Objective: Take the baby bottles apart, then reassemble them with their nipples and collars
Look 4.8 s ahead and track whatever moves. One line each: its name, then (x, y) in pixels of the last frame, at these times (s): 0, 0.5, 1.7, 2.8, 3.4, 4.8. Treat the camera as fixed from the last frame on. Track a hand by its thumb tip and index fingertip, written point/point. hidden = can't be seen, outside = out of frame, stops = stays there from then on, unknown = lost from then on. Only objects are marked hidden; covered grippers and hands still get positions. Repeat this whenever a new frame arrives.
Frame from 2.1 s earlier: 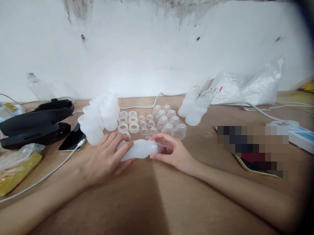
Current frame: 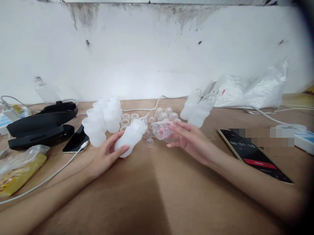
frosted baby bottle: (129, 140) (129, 141) (131, 153) (157, 150) (208, 123) (207, 125)
collar with fitted nipple: (141, 125) (140, 126) (151, 144) (179, 131) (222, 110) (218, 112)
clear dome cap: (162, 131) (160, 138) (160, 141) (191, 124) (226, 104) (223, 108)
left hand: (128, 144)/(130, 134) (130, 144)/(132, 135) (131, 156)/(133, 146) (138, 168)/(140, 145) (138, 163)/(142, 148) (141, 184)/(147, 156)
right hand: (169, 126)/(164, 127) (167, 133)/(159, 136) (162, 148)/(157, 134) (196, 129)/(180, 112) (215, 108)/(223, 108) (155, 185)/(142, 157)

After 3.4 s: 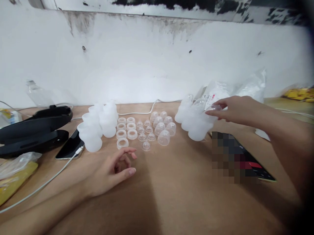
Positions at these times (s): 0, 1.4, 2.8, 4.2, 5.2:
translucent collar ring: (123, 144) (123, 144) (129, 160) (132, 157) (137, 159)
clear silicone nipple: (146, 146) (146, 146) (144, 147) (134, 156) (138, 157)
left hand: (134, 167)/(138, 152) (137, 188)/(143, 160) (131, 167)/(135, 146) (138, 165)/(137, 151) (136, 157)/(135, 154)
right hand: (205, 112)/(213, 113) (151, 190)/(139, 161) (145, 151)/(142, 145) (142, 168)/(131, 165) (139, 153)/(135, 152)

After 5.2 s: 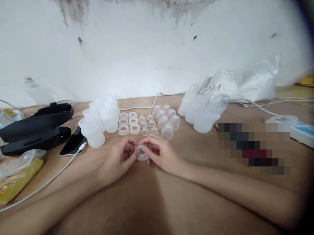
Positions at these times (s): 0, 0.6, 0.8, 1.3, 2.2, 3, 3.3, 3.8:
translucent collar ring: (142, 153) (141, 146) (140, 149) (140, 146) (139, 146) (140, 149) stops
clear silicone nipple: (142, 151) (141, 145) (140, 148) (140, 148) (139, 149) (140, 150) stops

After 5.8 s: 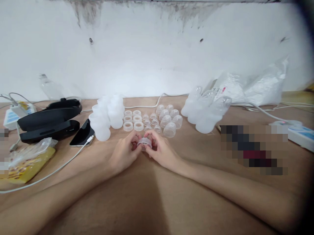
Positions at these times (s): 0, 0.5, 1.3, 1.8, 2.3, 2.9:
left hand: (141, 145)/(142, 143) (141, 146)/(142, 144) (142, 147)/(147, 141) (145, 150)/(148, 141) (145, 151)/(147, 144) (145, 151)/(147, 144)
right hand: (145, 146)/(144, 140) (145, 144)/(137, 139) (145, 143)/(142, 133) (145, 142)/(141, 139) stops

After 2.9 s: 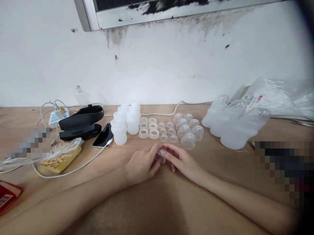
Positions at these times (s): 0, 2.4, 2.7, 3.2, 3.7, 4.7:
translucent collar ring: (161, 154) (169, 152) (170, 153) (171, 151) stops
clear silicone nipple: (162, 158) (177, 153) (178, 154) (181, 153) stops
frosted baby bottle: (119, 133) (149, 151) (151, 152) (149, 147) (148, 147) (151, 149)
left hand: (161, 160)/(163, 153) (155, 159)/(158, 142) (153, 157)/(158, 145) (145, 148)/(146, 138) (142, 139)/(146, 139) (143, 156)/(149, 144)
right hand: (160, 151)/(155, 148) (167, 159)/(165, 145) (166, 158)/(163, 146) (168, 157)/(166, 143) stops

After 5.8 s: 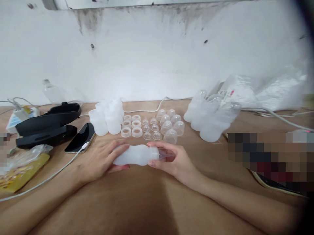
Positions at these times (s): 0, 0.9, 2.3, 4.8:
translucent collar ring: (154, 155) (144, 138) (149, 146) (245, 138)
clear silicone nipple: (164, 155) (152, 137) (158, 144) (259, 132)
frosted baby bottle: (132, 155) (124, 143) (128, 150) (225, 153)
clear dome cap: (170, 136) (171, 143) (161, 145) (258, 132)
left hand: (126, 165)/(131, 145) (120, 149)/(119, 136) (123, 155)/(125, 140) (134, 162)/(137, 150)
right hand: (149, 164)/(147, 146) (167, 141)/(170, 135) (163, 150)/(159, 137) (234, 131)/(251, 134)

